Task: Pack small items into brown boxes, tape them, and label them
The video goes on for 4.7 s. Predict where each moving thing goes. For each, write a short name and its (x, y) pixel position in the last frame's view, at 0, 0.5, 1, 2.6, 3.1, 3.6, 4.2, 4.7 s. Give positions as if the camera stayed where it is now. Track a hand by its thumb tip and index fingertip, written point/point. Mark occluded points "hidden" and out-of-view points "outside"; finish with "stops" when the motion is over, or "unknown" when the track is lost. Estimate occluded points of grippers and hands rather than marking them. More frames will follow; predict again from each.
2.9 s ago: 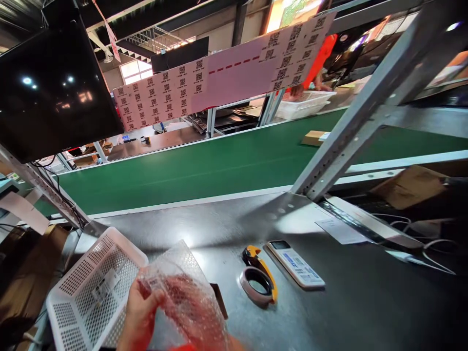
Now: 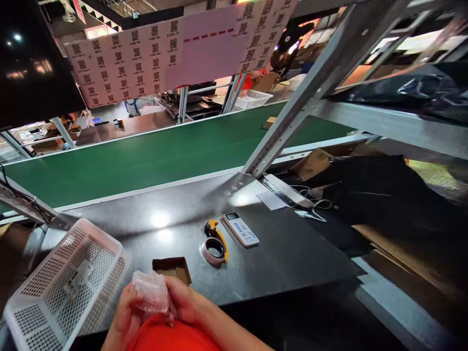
small brown cardboard box: (172, 270) (172, 270) (170, 258) (171, 262) (167, 269) (166, 270) (168, 281) (150, 290)
yellow tape dispenser with tape roll: (214, 245) (214, 245) (214, 245) (214, 245) (214, 245) (214, 245) (205, 263) (188, 285)
small item in clear bubble wrap: (151, 292) (166, 270) (163, 268) hidden hidden hidden hidden hidden
left hand: (143, 292)/(146, 286) (171, 276)/(164, 266) (171, 274)/(166, 268) (171, 270)/(168, 255) (164, 280)/(170, 269) (164, 280)/(170, 273) (170, 287)/(174, 279) (155, 294)/(159, 283)
right hand: (150, 278)/(151, 298) (175, 265)/(171, 268) (174, 273)/(166, 273) (183, 276)/(175, 273) (177, 288)/(168, 266) (179, 285)/(171, 268) (215, 267)/(210, 255) (211, 288)/(195, 278)

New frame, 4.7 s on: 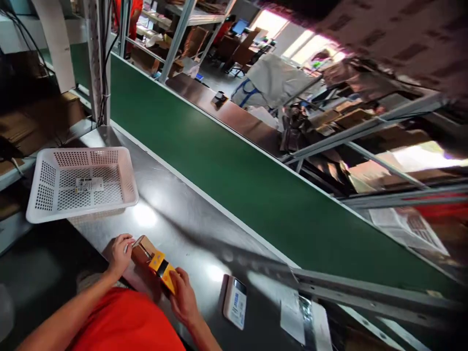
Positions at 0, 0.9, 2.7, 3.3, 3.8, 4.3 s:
small brown cardboard box: (144, 253) (153, 260) (143, 241) (141, 238) (139, 248) (137, 242)
yellow tape dispenser with tape roll: (161, 271) (192, 286) (201, 287) stops
small item in clear bubble wrap: hidden (148, 258) (147, 252) (144, 248) (142, 245) (142, 245)
left hand: (132, 245)/(140, 243) (141, 255)/(146, 254) (133, 249)/(144, 239) unknown
right hand: (173, 290)/(169, 272) (199, 290)/(202, 282) (148, 253)/(148, 247) (145, 245)/(142, 241) (154, 253)/(160, 240) (146, 252)/(141, 248)

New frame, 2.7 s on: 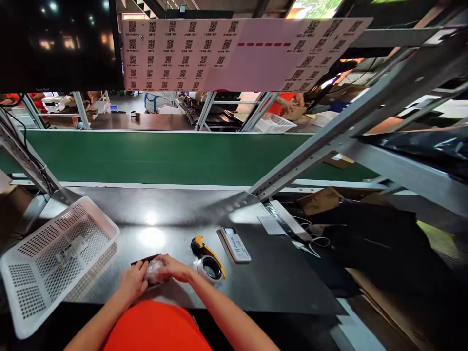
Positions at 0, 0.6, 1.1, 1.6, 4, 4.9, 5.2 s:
small brown cardboard box: (147, 265) (144, 264) (147, 273) (143, 271) hidden (139, 272) (139, 274)
yellow tape dispenser with tape roll: (208, 261) (208, 261) (208, 261) (208, 261) (159, 274) stops
small item in clear bubble wrap: (154, 271) (148, 269) (143, 267) (143, 267) hidden hidden hidden
right hand: (156, 271)/(154, 266) (151, 267)/(147, 266) (160, 267)/(159, 252) (155, 272)/(151, 273) (173, 281)/(164, 267) stops

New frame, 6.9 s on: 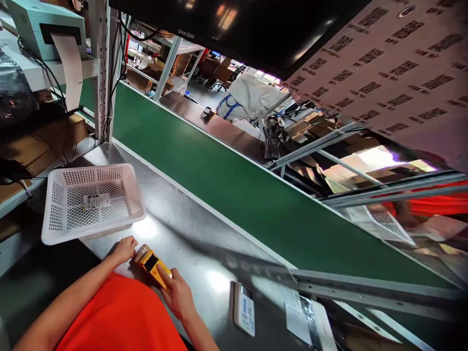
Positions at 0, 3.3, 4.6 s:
left hand: (137, 242)/(136, 247) outside outside

